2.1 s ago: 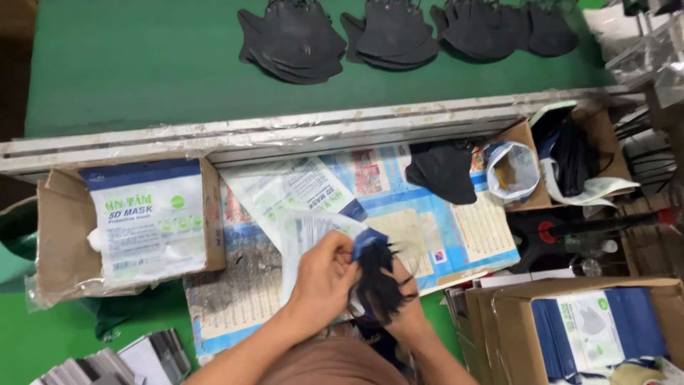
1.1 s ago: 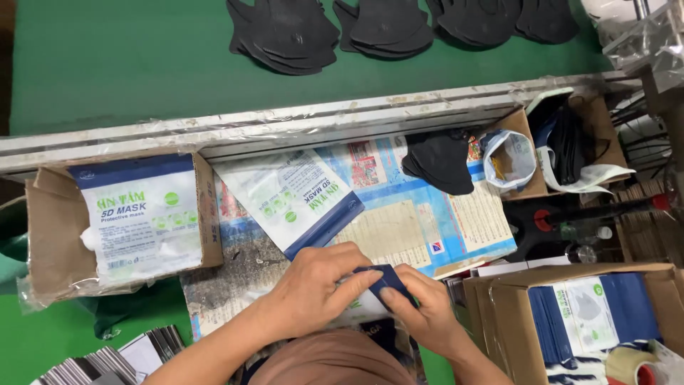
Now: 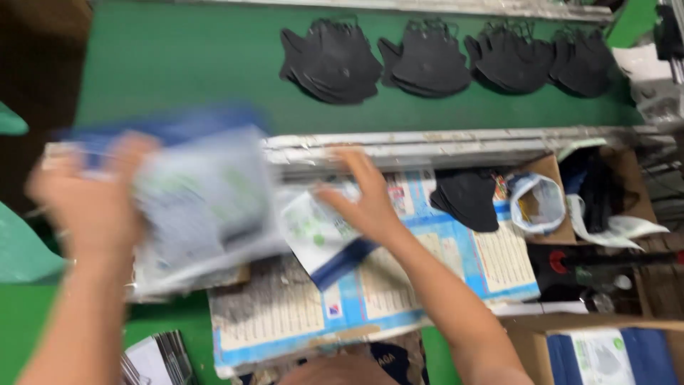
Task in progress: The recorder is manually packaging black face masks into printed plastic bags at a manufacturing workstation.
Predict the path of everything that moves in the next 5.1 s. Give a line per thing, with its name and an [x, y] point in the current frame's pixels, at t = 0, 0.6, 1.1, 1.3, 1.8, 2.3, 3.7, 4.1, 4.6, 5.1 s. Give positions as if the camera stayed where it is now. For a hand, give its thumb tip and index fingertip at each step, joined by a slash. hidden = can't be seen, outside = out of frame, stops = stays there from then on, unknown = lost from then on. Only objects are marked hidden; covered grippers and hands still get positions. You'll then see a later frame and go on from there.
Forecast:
stack of black face masks: [333, 64] [301, 142] [369, 308] [382, 325] [376, 290] [389, 273] hidden hidden hidden hidden
stack of black face masks: [427, 62] [427, 62] [427, 62] [427, 62] [427, 62] [427, 62] [427, 62] [427, 62] [427, 62] [307, 157]
white and blue printed mask bag: [324, 233] [324, 233] [324, 233] [324, 233] [324, 215] [347, 218] [391, 340] [384, 334] [103, 123] hidden
left hand: [145, 141]/[126, 158] [262, 195]/[231, 156] [358, 313]/[361, 264] [364, 322]/[374, 302] [340, 267]/[346, 257] [353, 248]/[351, 247] [403, 325]/[395, 320] [389, 313]/[383, 301] [16, 120]/outside [273, 193]/[236, 157]
right hand: [319, 192]/[331, 155] [333, 154]/[323, 130] [376, 321]/[384, 276] [379, 311]/[378, 280] [392, 288]/[392, 271] [373, 285]/[374, 276] [400, 326]/[401, 325] [414, 330]/[417, 329] [275, 126]/[293, 63] [332, 167]/[328, 133]

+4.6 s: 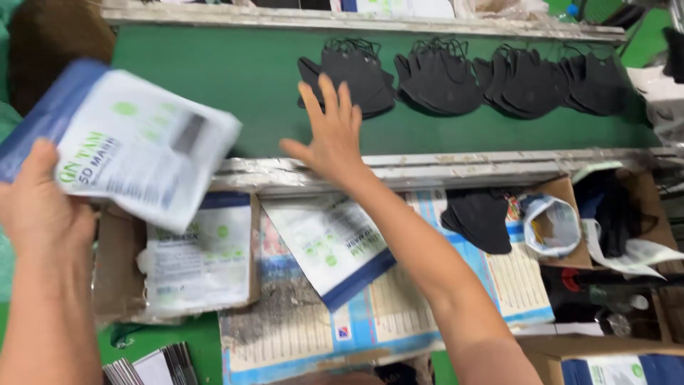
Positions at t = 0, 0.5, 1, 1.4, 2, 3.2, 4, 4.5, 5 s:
stack of black face masks: [351, 81] [314, 174] [400, 323] [393, 357] [395, 322] hidden hidden hidden hidden
white and blue printed mask bag: [333, 244] [333, 244] [333, 244] [333, 244] [332, 237] [377, 323] [401, 354] [401, 349] [360, 315]
left hand: [44, 144]/[28, 149] [283, 212]/[248, 177] [380, 346]/[367, 282] [391, 361]/[398, 324] [356, 287]/[357, 281] [426, 363]/[429, 346] [410, 337]/[400, 331] [395, 322]/[388, 314] [359, 288]/[352, 275]
right hand: [286, 146]/[304, 88] [341, 188]/[337, 155] [399, 348]/[403, 315] [393, 344]/[393, 310] [402, 319]/[400, 298] [402, 336]/[400, 318] [430, 355]/[432, 357] [426, 375]/[430, 372] [396, 346]/[400, 349]

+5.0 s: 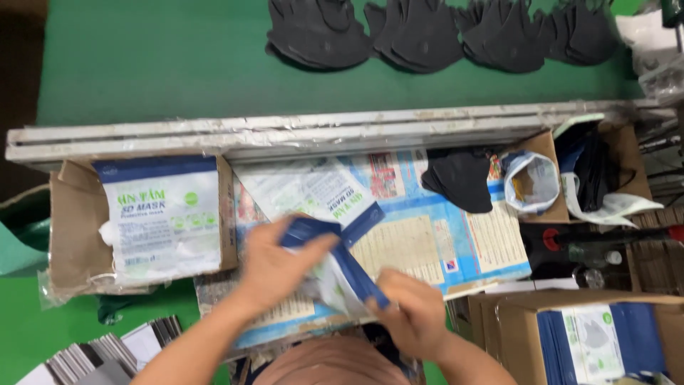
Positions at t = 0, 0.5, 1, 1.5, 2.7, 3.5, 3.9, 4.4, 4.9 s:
stack of black face masks: [320, 35] [321, 13] [327, 231] [359, 305] [379, 275] [403, 247] [415, 281] hidden hidden
white and blue printed mask bag: [331, 267] [14, 26] hidden hidden hidden hidden hidden hidden hidden
white and blue printed mask bag: [310, 192] [310, 192] [310, 192] [310, 192] [313, 192] [346, 211] [352, 242] [399, 322] [382, 336]
left hand: [334, 244]/[328, 231] [20, 148]/outside [318, 243]/[310, 226] [350, 298]/[361, 268] [347, 235]/[348, 231] [357, 256]/[358, 246] [374, 275]/[372, 259] [421, 323]/[414, 278] [394, 318]/[391, 308]
right hand: [369, 298]/[374, 301] [295, 49]/outside [358, 272]/[357, 205] [367, 299]/[366, 264] [394, 281]/[389, 252] [381, 261]/[385, 244] [382, 277]/[384, 263] [391, 311]/[396, 297] [401, 316]/[398, 307]

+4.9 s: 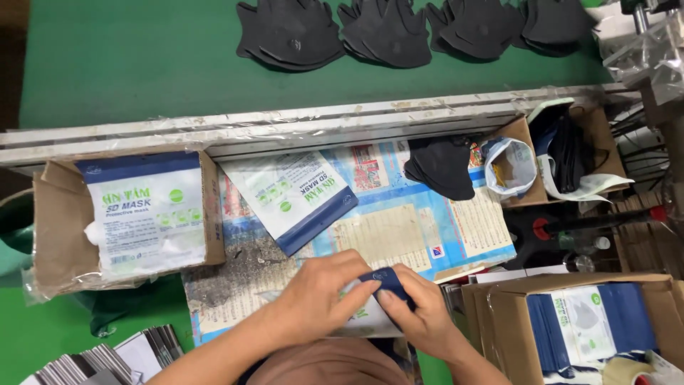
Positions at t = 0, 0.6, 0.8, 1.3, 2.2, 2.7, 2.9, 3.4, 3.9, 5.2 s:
stack of black face masks: [291, 35] [291, 35] [291, 35] [262, 78] [361, 275] [349, 251] [344, 252] [366, 220] [362, 268] hidden
white and blue printed mask bag: [361, 303] [282, 228] [44, 107] hidden hidden hidden hidden hidden hidden hidden
white and blue printed mask bag: [291, 198] [291, 198] [291, 198] [291, 198] [291, 198] [295, 180] [289, 179] [301, 192] [309, 216] [344, 288]
left hand: [374, 286]/[371, 278] [263, 199]/[237, 177] outside [192, 146]/[148, 109] [351, 281]/[360, 244] [316, 223]/[318, 206] [318, 225]/[316, 223] [324, 235]/[321, 229] [343, 257]/[336, 246] [349, 265]/[346, 254]
right hand: [384, 288]/[381, 281] [346, 236]/[341, 228] [237, 96]/[256, 23] [288, 84]/[280, 53] [356, 281]/[354, 244] [360, 255]/[358, 231] [360, 256]/[357, 231] [347, 235]/[345, 225] [357, 268]/[352, 251] [382, 292]/[386, 293]

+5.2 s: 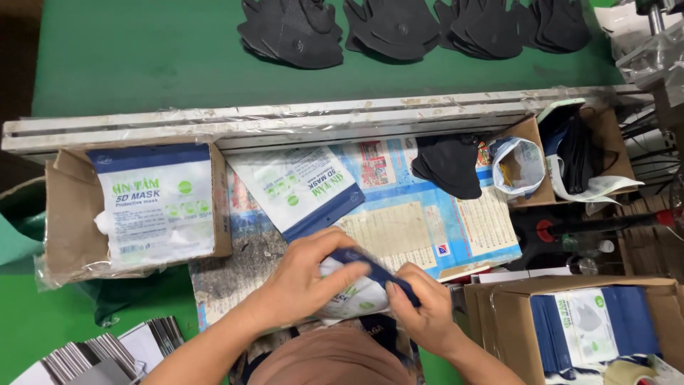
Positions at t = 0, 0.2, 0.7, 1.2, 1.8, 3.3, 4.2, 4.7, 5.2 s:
stack of black face masks: [293, 33] [293, 33] [293, 33] [295, 6] [332, 243] [384, 227] [408, 274] hidden hidden
white and blue printed mask bag: [353, 287] [353, 290] [239, 203] outside hidden hidden hidden hidden hidden
white and blue printed mask bag: [299, 188] [299, 188] [299, 188] [299, 188] [299, 188] [311, 196] [359, 217] [353, 270] [285, 263]
left hand: [358, 264]/[355, 253] [358, 280]/[352, 275] [208, 163]/[194, 173] [102, 144]/[86, 127] [335, 274]/[323, 217] [342, 248]/[344, 232] [369, 271]/[368, 255] [390, 300]/[372, 237] [280, 232]/[283, 223]
right hand: [388, 292]/[392, 292] [395, 297]/[397, 295] [319, 180]/[321, 192] [294, 35]/outside [341, 279]/[345, 231] [364, 246]/[365, 230] [382, 278]/[387, 253] [386, 291]/[380, 260] [375, 228]/[364, 216]

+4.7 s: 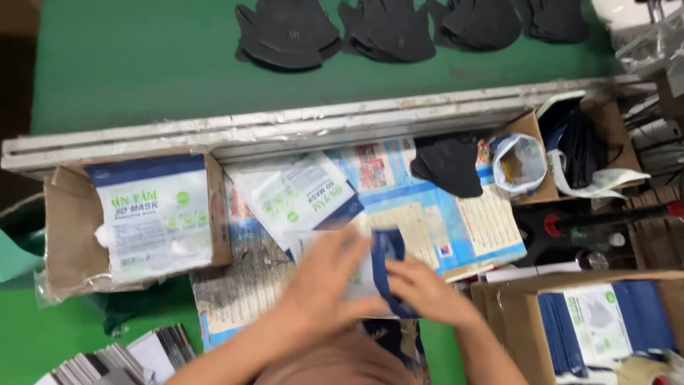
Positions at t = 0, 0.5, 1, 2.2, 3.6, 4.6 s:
stack of black face masks: [287, 34] [287, 34] [296, 2] [346, 290] [388, 256] hidden
white and blue printed mask bag: [347, 269] [276, 263] [128, 215] [133, 211] stops
white and blue printed mask bag: [302, 196] [302, 196] [302, 196] [302, 196] [321, 199] [298, 274]
left hand: [385, 300]/[365, 236] [273, 231]/[277, 222] [92, 165]/[58, 159] [339, 299]/[343, 266] [352, 255]/[349, 249] [346, 273]/[338, 251]
right hand: [385, 289]/[379, 258] [371, 226]/[360, 214] [277, 42]/[281, 3] [355, 286]/[356, 262] [367, 268]/[360, 257] [338, 276]/[342, 265]

